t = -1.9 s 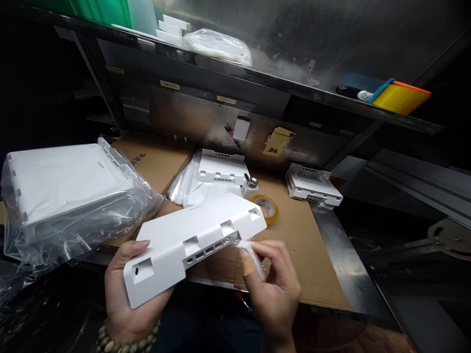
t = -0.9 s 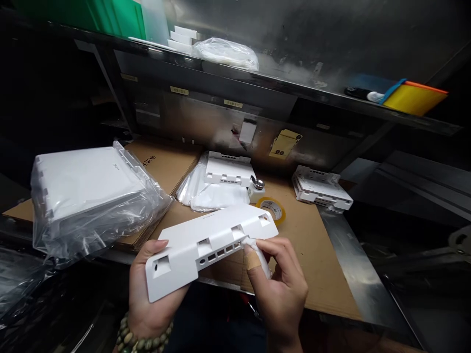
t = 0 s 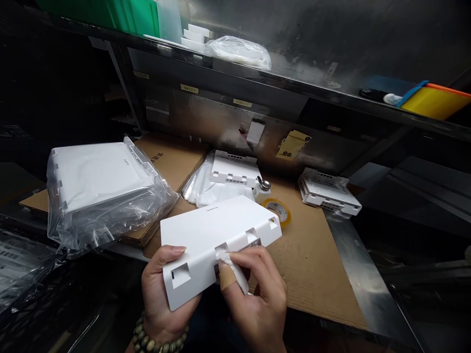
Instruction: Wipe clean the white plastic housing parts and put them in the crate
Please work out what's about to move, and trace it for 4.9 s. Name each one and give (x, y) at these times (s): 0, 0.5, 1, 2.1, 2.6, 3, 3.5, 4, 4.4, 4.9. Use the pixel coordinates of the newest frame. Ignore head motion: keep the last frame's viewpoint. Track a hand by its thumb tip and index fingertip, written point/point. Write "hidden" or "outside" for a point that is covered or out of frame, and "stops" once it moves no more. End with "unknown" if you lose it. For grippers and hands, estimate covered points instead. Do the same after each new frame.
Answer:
white plastic router housing: (217, 241) (218, 243) (215, 236) (219, 233) (229, 244) (224, 248) (230, 249) (240, 254) (233, 246) (224, 233)
small white cleaning sponge: (231, 266) (235, 263) (182, 283) (269, 287) (311, 246) (309, 250) (313, 257) (311, 263) (299, 257) (194, 287)
left hand: (188, 245)/(186, 218) (189, 244)/(192, 220) (194, 243)/(206, 225) (175, 215)/(195, 207) unknown
right hand: (228, 263)/(226, 260) (229, 263)/(226, 261) (186, 291)/(174, 286) (273, 291)/(268, 286) (315, 248)/(302, 243) (312, 252)/(296, 252) (320, 249)/(309, 249) (317, 253)/(305, 258) (305, 254)/(297, 251) (204, 287)/(197, 283)

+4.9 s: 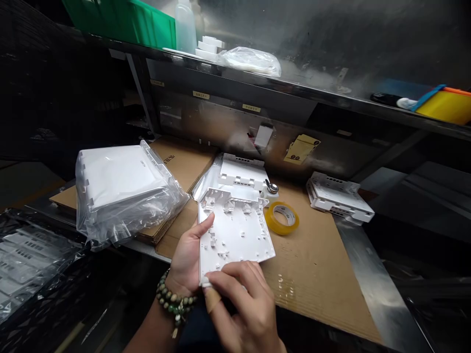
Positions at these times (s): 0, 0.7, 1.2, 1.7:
white plastic router housing: (233, 233) (209, 234) (202, 246) (213, 261)
small white cleaning sponge: (207, 282) (288, 256) (295, 246) (285, 226)
left hand: (220, 214)/(242, 205) (174, 207)/(200, 198) (167, 215)/(189, 203) (174, 229)/(187, 211)
right hand: (216, 283)/(209, 279) (296, 261)/(294, 254) (300, 250)/(297, 243) (295, 230)/(292, 223)

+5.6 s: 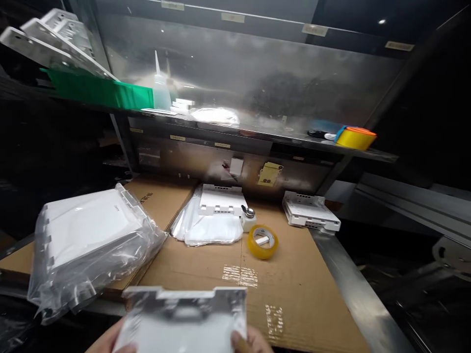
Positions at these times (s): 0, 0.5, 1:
white plastic router housing: (184, 324) (300, 284) (299, 288)
left hand: (157, 289)/(162, 287) (207, 232)/(207, 228) (207, 220)/(205, 218)

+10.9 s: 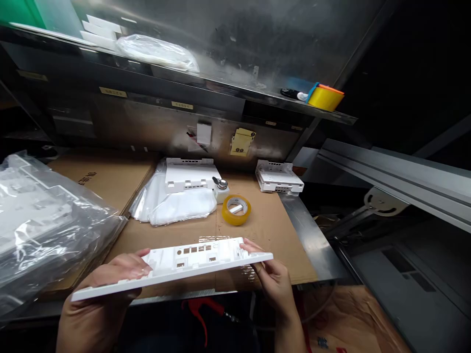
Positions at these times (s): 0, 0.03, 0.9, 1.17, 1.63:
white plastic router housing: (177, 269) (178, 268) (149, 239) (165, 232) (174, 235)
small white cleaning sponge: (236, 208) (236, 208) (232, 205) (236, 189) (223, 180)
right hand: (252, 258)/(243, 245) (252, 258)/(243, 246) (227, 206)/(230, 206) (235, 190)/(236, 190) (226, 181)/(225, 183)

